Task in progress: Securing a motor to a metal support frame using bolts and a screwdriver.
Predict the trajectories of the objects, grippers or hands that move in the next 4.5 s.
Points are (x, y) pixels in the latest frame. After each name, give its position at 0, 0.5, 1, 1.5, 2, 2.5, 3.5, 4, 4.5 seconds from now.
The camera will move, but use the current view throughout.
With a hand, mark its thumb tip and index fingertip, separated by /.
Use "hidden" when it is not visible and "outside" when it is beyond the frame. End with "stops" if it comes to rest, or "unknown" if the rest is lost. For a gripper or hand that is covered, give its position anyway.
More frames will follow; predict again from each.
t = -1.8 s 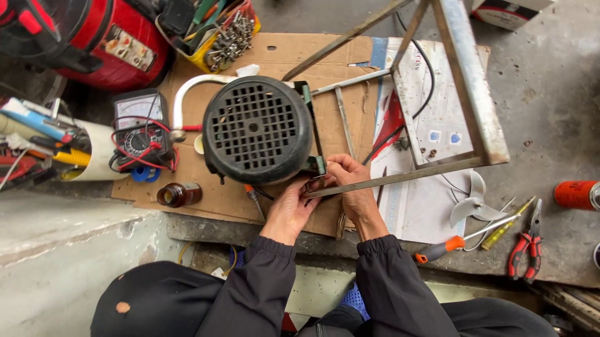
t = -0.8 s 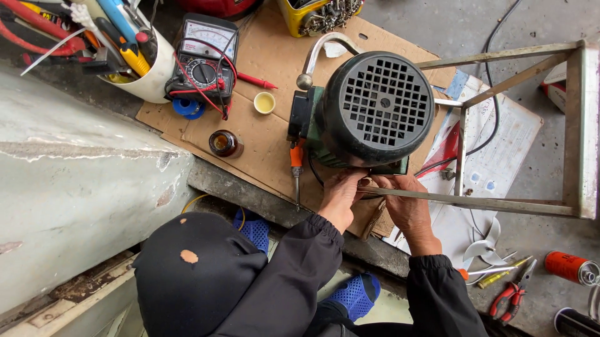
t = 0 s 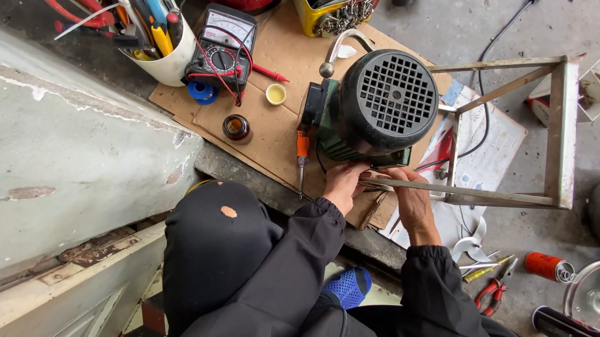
left hand: (370, 162)/(365, 166) (371, 166)/(364, 167) (368, 164)/(362, 166) (367, 161)/(357, 162) (359, 164)/(352, 160) stops
right hand: (389, 167)/(382, 167) (387, 167)/(392, 163) (384, 165)/(384, 164) (380, 163)/(384, 160) (378, 154)/(373, 161) (385, 153)/(376, 157) (383, 158)/(376, 161) (386, 160)/(379, 160) (388, 157)/(381, 160)

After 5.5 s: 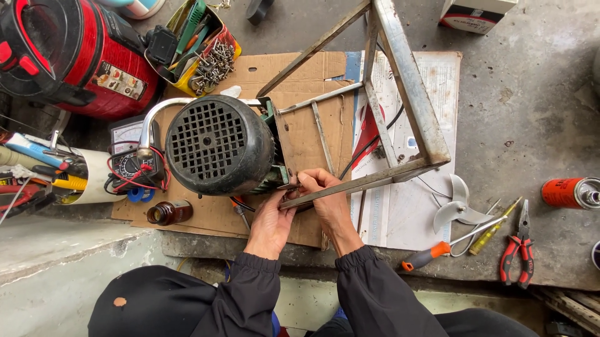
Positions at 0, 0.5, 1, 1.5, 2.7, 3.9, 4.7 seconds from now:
left hand: (288, 185)/(284, 186) (291, 186)/(286, 188) (291, 185)/(286, 187) (291, 187)/(288, 187) (295, 184)/(290, 187) (274, 215)/(293, 208) (315, 254)/(348, 256)
right hand: (297, 174)/(297, 174) (301, 172)/(304, 182) (299, 173)/(302, 176) (305, 167)/(306, 174) (304, 172)/(305, 183) (362, 238)/(351, 228) outside

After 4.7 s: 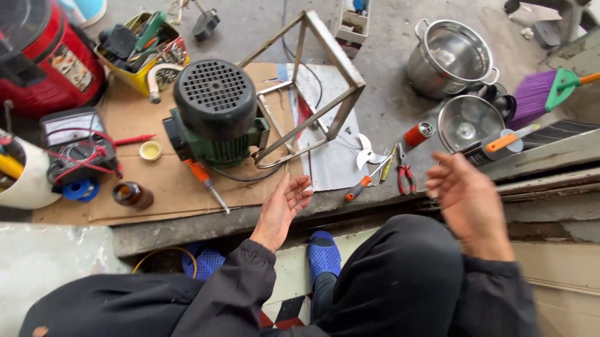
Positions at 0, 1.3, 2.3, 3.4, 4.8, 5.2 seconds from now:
orange-handled screwdriver: (203, 180) (203, 180) (203, 180) (207, 180) (318, 137) (351, 151)
left hand: (286, 175)/(306, 179) (156, 170)/(142, 148) (258, 136)/(252, 133) (220, 185)/(215, 180) (268, 142)/(262, 139) (254, 133)/(255, 130)
right hand: (461, 156)/(436, 155) (365, 116)/(342, 106) (277, 127)/(271, 122) (296, 142)/(291, 138) (322, 123)/(322, 128) (353, 142)/(353, 136)

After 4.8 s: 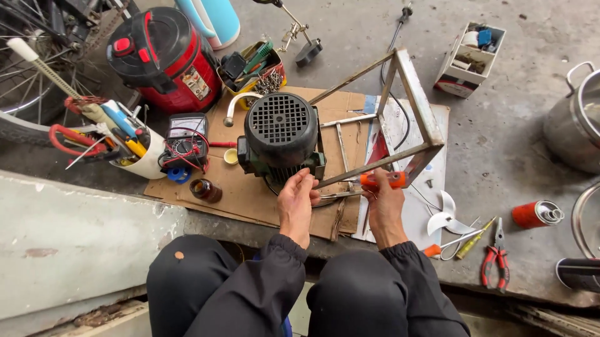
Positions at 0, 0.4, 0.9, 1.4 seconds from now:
orange-handled screwdriver: (373, 181) (400, 210) (416, 212) (412, 199)
left hand: (308, 178)/(307, 172) (298, 167)/(304, 162) (302, 170)/(307, 163) (237, 166)/(278, 161)
right hand: (379, 167)/(381, 172) (403, 201)/(408, 192) (434, 199)/(425, 203) (457, 214)/(449, 206)

